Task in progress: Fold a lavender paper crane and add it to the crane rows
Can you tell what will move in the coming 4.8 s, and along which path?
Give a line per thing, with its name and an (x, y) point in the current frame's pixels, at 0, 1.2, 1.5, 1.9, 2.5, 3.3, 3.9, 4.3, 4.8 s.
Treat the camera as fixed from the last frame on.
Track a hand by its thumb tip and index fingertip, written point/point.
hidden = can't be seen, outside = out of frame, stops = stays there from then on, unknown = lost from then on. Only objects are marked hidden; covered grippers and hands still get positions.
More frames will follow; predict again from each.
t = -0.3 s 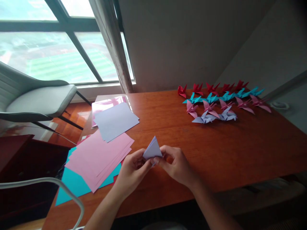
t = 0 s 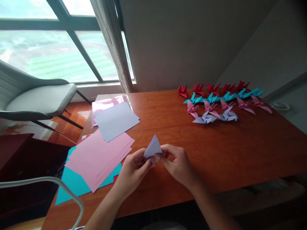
partly folded lavender origami paper: (154, 149) (156, 157) (156, 156) (154, 155) (156, 154) (156, 150) (154, 148) stops
left hand: (157, 159)/(156, 161) (157, 165)/(155, 164) (157, 164)/(156, 166) (156, 159)/(155, 164) (152, 156)/(155, 159) (156, 159)/(155, 162) (154, 155)/(154, 160) stops
right hand: (156, 155)/(155, 155) (160, 152)/(159, 152) (161, 151)/(160, 152) (155, 158)/(154, 159) (158, 154)/(156, 155) (164, 150)/(162, 140) (164, 154)/(161, 146) (161, 156)/(158, 152) (162, 153)/(159, 150)

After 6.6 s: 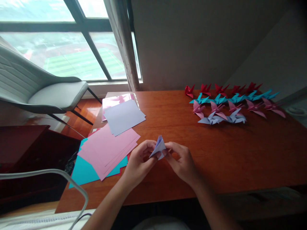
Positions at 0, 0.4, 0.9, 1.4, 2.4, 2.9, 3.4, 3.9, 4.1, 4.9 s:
partly folded lavender origami paper: (159, 148) (160, 148) (162, 151) (158, 163) (157, 166) (160, 163) (169, 151) (167, 142) (168, 142) (169, 156)
left hand: (160, 154)/(158, 150) (161, 155)/(160, 157) (160, 159)/(162, 160) (160, 151)/(159, 152) (159, 148)/(157, 155) (160, 151)/(158, 157) (169, 157)/(170, 161) (167, 152)/(168, 157) (167, 154)/(169, 158) (171, 157)/(171, 166)
right hand: (163, 151)/(159, 152) (163, 152)/(162, 153) (163, 152)/(163, 153) (159, 160)/(158, 159) (157, 163)/(155, 162) (159, 158)/(157, 158) (170, 147)/(170, 151) (165, 149)/(166, 152) (166, 147)/(168, 155) (168, 145)/(170, 152)

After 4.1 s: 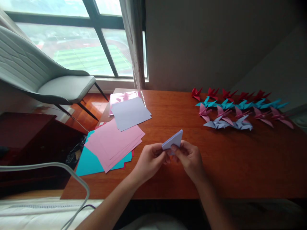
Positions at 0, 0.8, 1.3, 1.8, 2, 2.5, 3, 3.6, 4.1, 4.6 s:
partly folded lavender origami paper: (174, 141) (174, 154) (178, 158) (179, 157) (171, 145) (168, 141) (169, 143) (165, 139) (164, 140) (167, 145)
left hand: (172, 152)/(174, 157) (177, 156)/(175, 164) (179, 155)/(176, 169) (177, 153)/(174, 168) (171, 147)/(170, 156) (173, 150)/(171, 151) (172, 152)/(171, 154) (168, 143)/(170, 146) (164, 142)/(167, 143) (167, 144)/(168, 151)
right hand: (172, 146)/(173, 154) (174, 144)/(175, 151) (181, 141)/(179, 148) (184, 139)/(179, 146) (178, 141)/(172, 140) (174, 145)/(172, 133) (174, 147)/(173, 146) (173, 151)/(165, 145) (175, 153)/(162, 148) (172, 144)/(170, 144)

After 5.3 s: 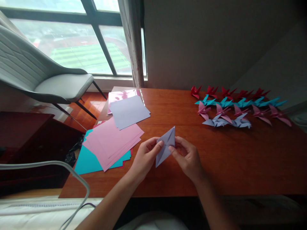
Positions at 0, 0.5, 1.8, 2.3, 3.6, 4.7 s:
left hand: (166, 142)/(169, 143) (168, 146)/(174, 143) (171, 148)/(173, 152) (170, 149)/(173, 154) (171, 148)/(176, 150) (168, 147)/(174, 151)
right hand: (169, 147)/(167, 142) (168, 152)/(167, 146) (176, 143)/(174, 135) (175, 143)/(174, 140) (175, 146)/(172, 143) (170, 148)/(165, 144)

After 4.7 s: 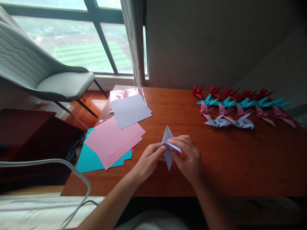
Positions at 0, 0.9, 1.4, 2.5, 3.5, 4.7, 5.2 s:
partly folded lavender origami paper: (168, 146) (169, 148) (165, 144) (166, 143) (172, 142) (183, 146) (178, 144)
left hand: (170, 147)/(176, 151) (168, 145)/(173, 152) (163, 143)/(165, 149) (168, 142)/(172, 147) (175, 148)/(176, 153) (179, 156)/(177, 165) (173, 147)/(172, 155)
right hand: (172, 148)/(167, 144) (172, 148)/(166, 145) (172, 147)/(165, 145) (170, 145)/(167, 143) (172, 144)/(172, 146) (176, 142)/(179, 151) (182, 137)/(182, 147)

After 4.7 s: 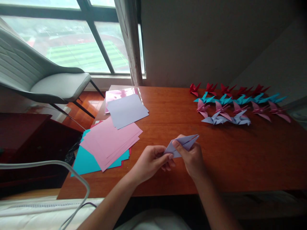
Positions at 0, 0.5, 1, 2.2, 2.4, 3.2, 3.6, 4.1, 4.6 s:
partly folded lavender origami paper: (180, 145) (175, 143) (172, 146) stops
left hand: (176, 155)/(175, 164) (169, 146)/(169, 154) (161, 147)/(161, 153) (166, 163)/(168, 154) (163, 158)/(168, 154) (166, 150)/(169, 150) (165, 152)/(168, 154) (165, 149)/(168, 149) (167, 147)/(168, 149)
right hand: (173, 141)/(176, 150) (179, 136)/(179, 145) (181, 139)/(180, 143) (174, 155)/(170, 152) (175, 155)/(172, 152) (175, 153)/(171, 152) (174, 152)/(170, 153) (174, 150)/(170, 152) (175, 148)/(174, 151)

